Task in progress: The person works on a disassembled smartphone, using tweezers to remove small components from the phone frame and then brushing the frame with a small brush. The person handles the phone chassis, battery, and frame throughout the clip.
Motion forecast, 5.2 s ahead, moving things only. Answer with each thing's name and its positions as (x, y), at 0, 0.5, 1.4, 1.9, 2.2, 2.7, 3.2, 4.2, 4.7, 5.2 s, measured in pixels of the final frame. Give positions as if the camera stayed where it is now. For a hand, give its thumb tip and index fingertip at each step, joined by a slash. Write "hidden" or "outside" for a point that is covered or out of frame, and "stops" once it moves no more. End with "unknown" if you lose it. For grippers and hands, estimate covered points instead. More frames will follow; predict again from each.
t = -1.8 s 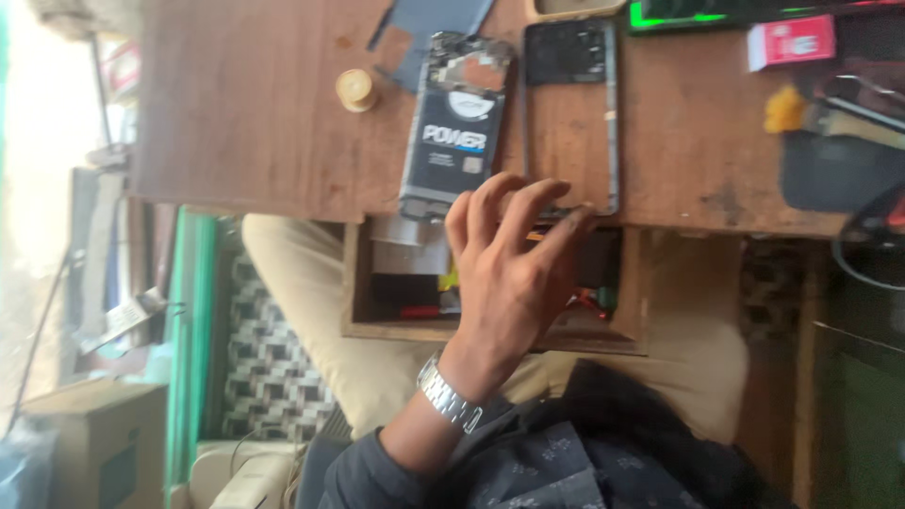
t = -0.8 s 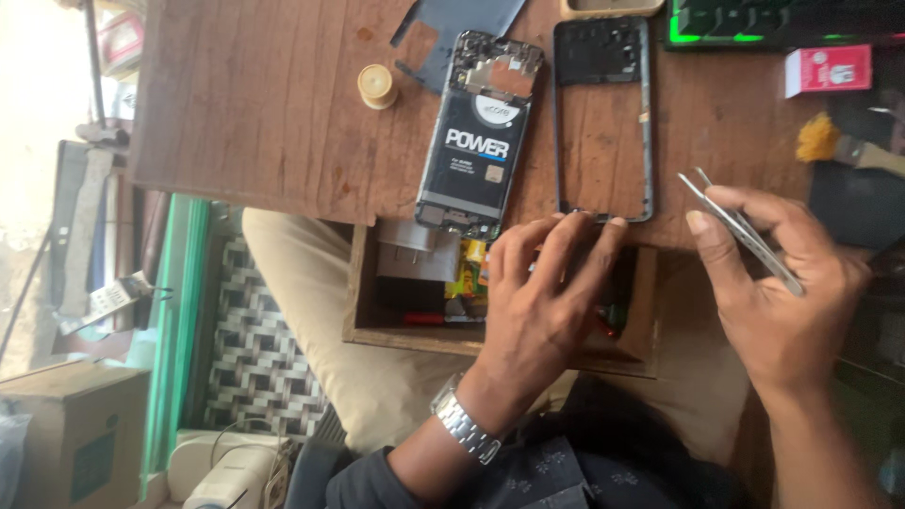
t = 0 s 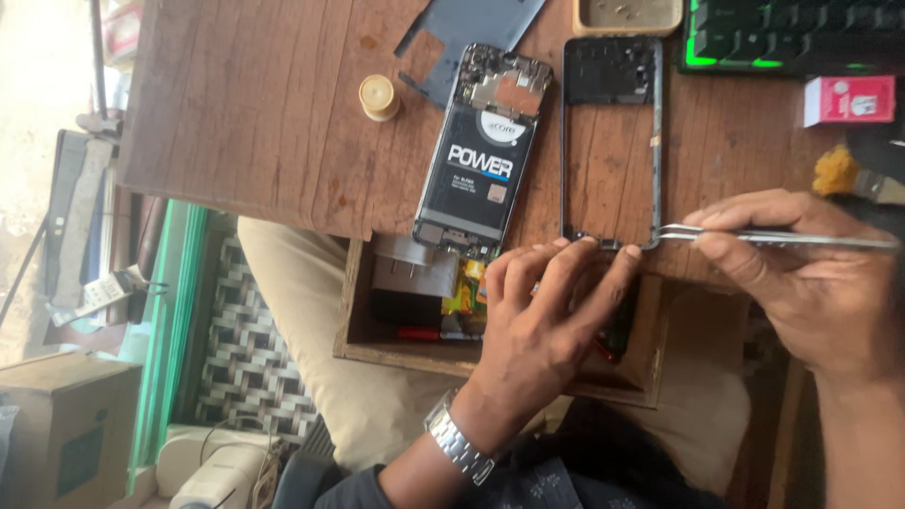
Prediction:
curved metal tweezers: (775, 238) (775, 243) (765, 254) (764, 251) (764, 251) (763, 254) (757, 250) (718, 260) (742, 258) (737, 263)
left hand: (595, 301)/(632, 248) (629, 328)/(630, 253) (598, 302)/(631, 249) (597, 304)/(631, 251) (605, 305)/(631, 249) (597, 303)/(631, 249) (585, 306)/(631, 249) (578, 309)/(591, 252) (572, 309)/(610, 255) (577, 305)/(606, 252)
right hand: (707, 242)/(716, 226) (702, 250)/(719, 237) (706, 262)/(706, 248) (705, 264)/(706, 248) (704, 264)/(704, 243) (704, 264)/(705, 246) (698, 261)/(700, 245) (661, 256)/(667, 246) (684, 266)/(685, 252) (676, 270)/(677, 254)

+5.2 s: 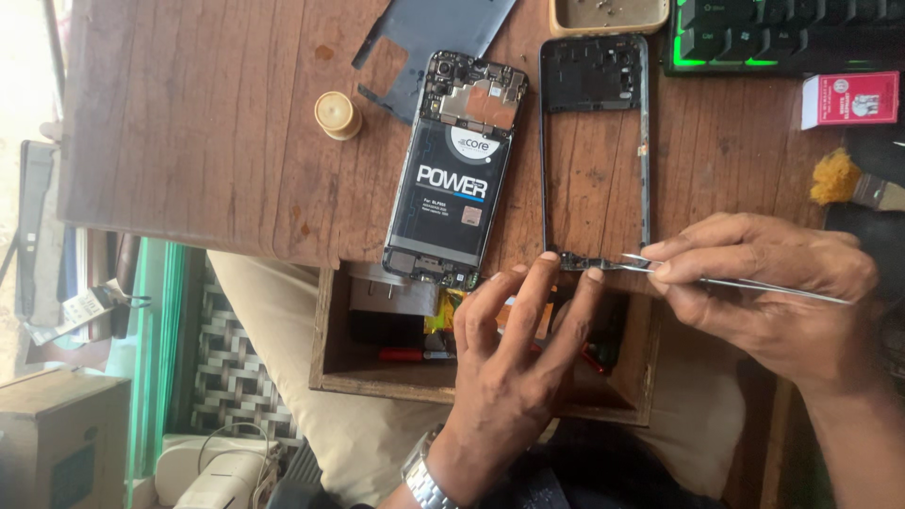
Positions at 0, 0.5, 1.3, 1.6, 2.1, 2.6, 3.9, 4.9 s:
curved metal tweezers: (735, 283) (733, 279) (739, 280) (739, 279) (739, 275) (734, 276) (699, 272) (697, 272)
right hand: (670, 289)/(671, 272) (674, 289)/(674, 273) (675, 287)/(675, 273) (672, 285)/(672, 270) (672, 285)/(672, 271) (673, 283)/(673, 271) (639, 286)/(635, 264) (638, 283)/(637, 265)

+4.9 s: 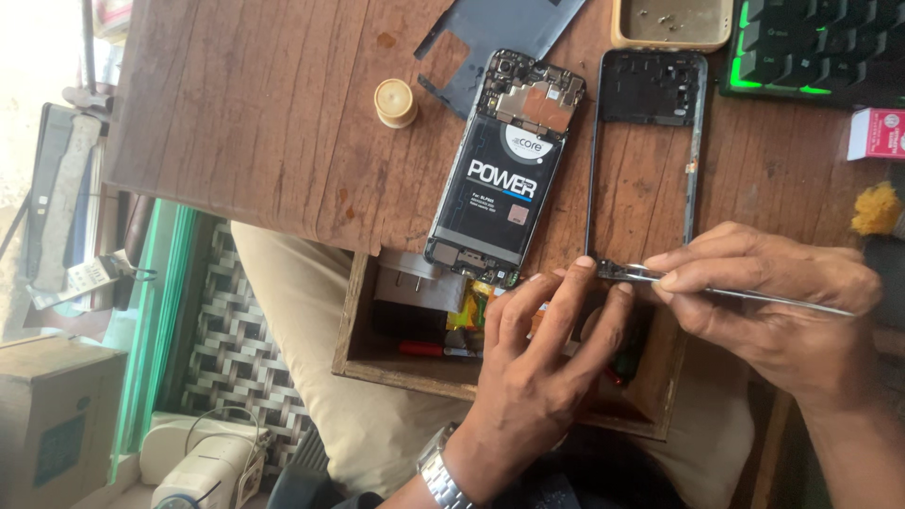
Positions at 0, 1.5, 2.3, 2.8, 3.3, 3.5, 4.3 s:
black phone midframe: (645, 167) (644, 164) (644, 165) (645, 166) (644, 166) (645, 167) (646, 197)
curved metal tweezers: (735, 293) (712, 295) (711, 298) (712, 297) (714, 295) (713, 294) (768, 298)
left hand: (597, 338)/(623, 288) (593, 335)/(618, 284) (592, 336)/(617, 285) (591, 337)/(619, 284) (591, 340)/(617, 284) (595, 340)/(619, 284) (628, 346)/(637, 304)
right hand: (674, 298)/(674, 281) (644, 298)/(647, 275) (651, 300)/(648, 283) (650, 304)/(647, 284) (651, 302)/(649, 283) (653, 300)/(649, 283) (703, 303)/(708, 288)

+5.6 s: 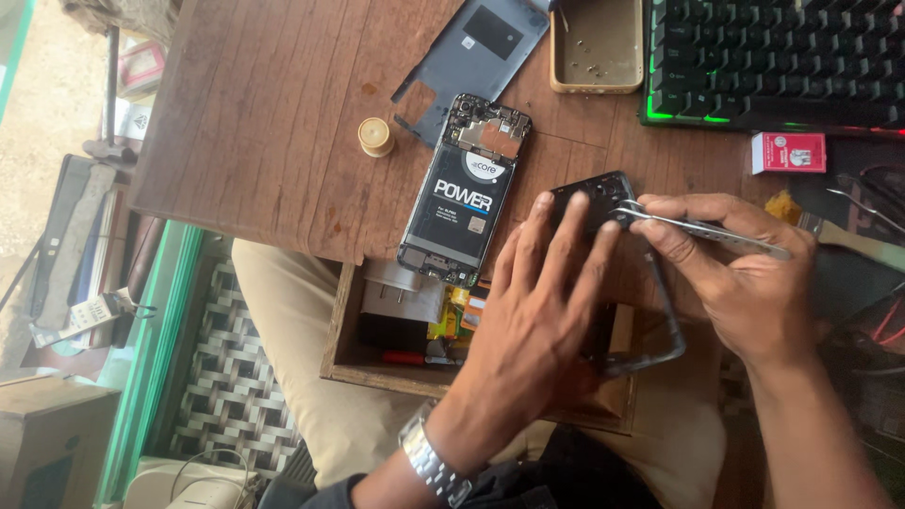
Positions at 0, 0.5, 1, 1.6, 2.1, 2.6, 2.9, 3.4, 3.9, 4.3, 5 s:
black phone midframe: (615, 274) (604, 321) (594, 325) (592, 328) (594, 330) (597, 329) stops
curved metal tweezers: (704, 230) (716, 220) (712, 256) (706, 274) (710, 254) (713, 251) (712, 250) (711, 251) (710, 252) (711, 251) (737, 236)
left hand: (596, 346)/(612, 221) (594, 328)/(596, 260) (565, 324)/(597, 261) (568, 324)/(596, 257) (569, 326)/(597, 261) (571, 323)/(598, 259) stops
right hand: (652, 228)/(654, 204) (663, 223)/(674, 209) (655, 252)/(664, 240) (645, 257)/(649, 248) (645, 248)/(649, 235) (647, 237)/(659, 227) (646, 238)/(658, 229) (646, 240)/(657, 232) (645, 238)/(658, 231) (645, 238)/(656, 230) (667, 222)/(681, 210)

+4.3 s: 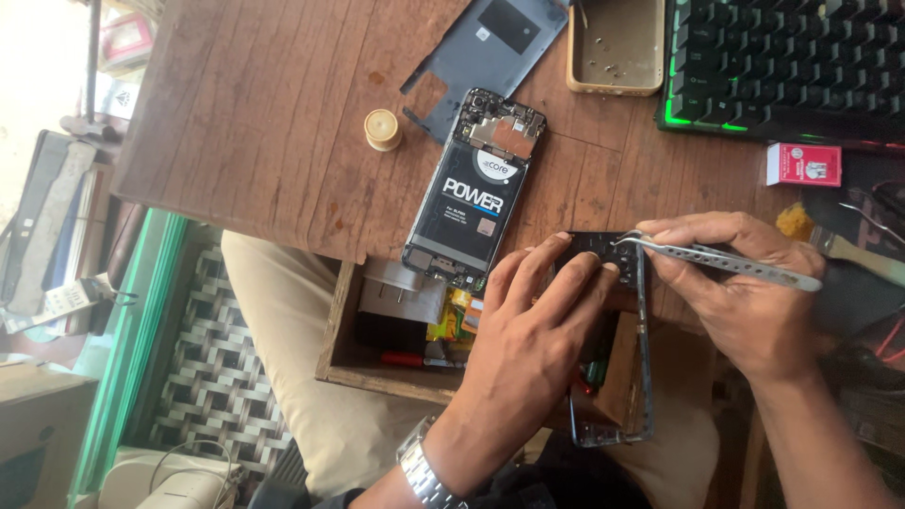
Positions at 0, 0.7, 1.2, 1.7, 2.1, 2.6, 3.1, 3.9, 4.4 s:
black phone midframe: (608, 336) (610, 334) (617, 329) (618, 324) stops
curved metal tweezers: (721, 260) (749, 247) (729, 246) (733, 242) stops
right hand: (654, 245)/(666, 236) (678, 230)/(693, 218) (662, 236)/(675, 224) stops

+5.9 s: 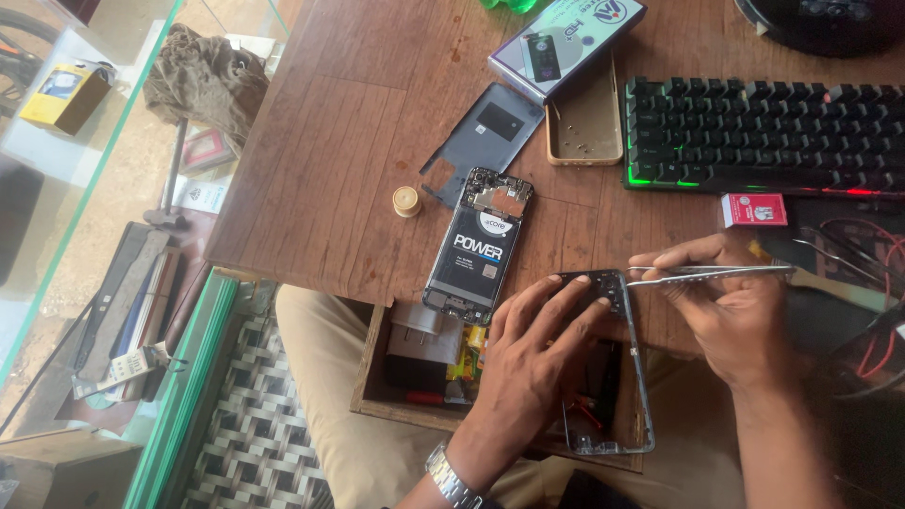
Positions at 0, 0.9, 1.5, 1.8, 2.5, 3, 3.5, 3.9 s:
black phone midframe: (602, 361) (599, 364) (598, 368) (600, 368) (606, 369) (636, 376) stops
curved metal tweezers: (710, 274) (705, 283) (710, 290) (700, 294) (700, 290) stops
left hand: (578, 349)/(601, 297) (573, 350)/(604, 298) (571, 352)/(600, 303) (571, 353)/(602, 302) (576, 358)/(608, 304) stops
right hand: (653, 275)/(664, 262) (648, 278)/(656, 271) (653, 281)/(662, 272) (644, 289)/(649, 282) (642, 282)/(649, 274) stops

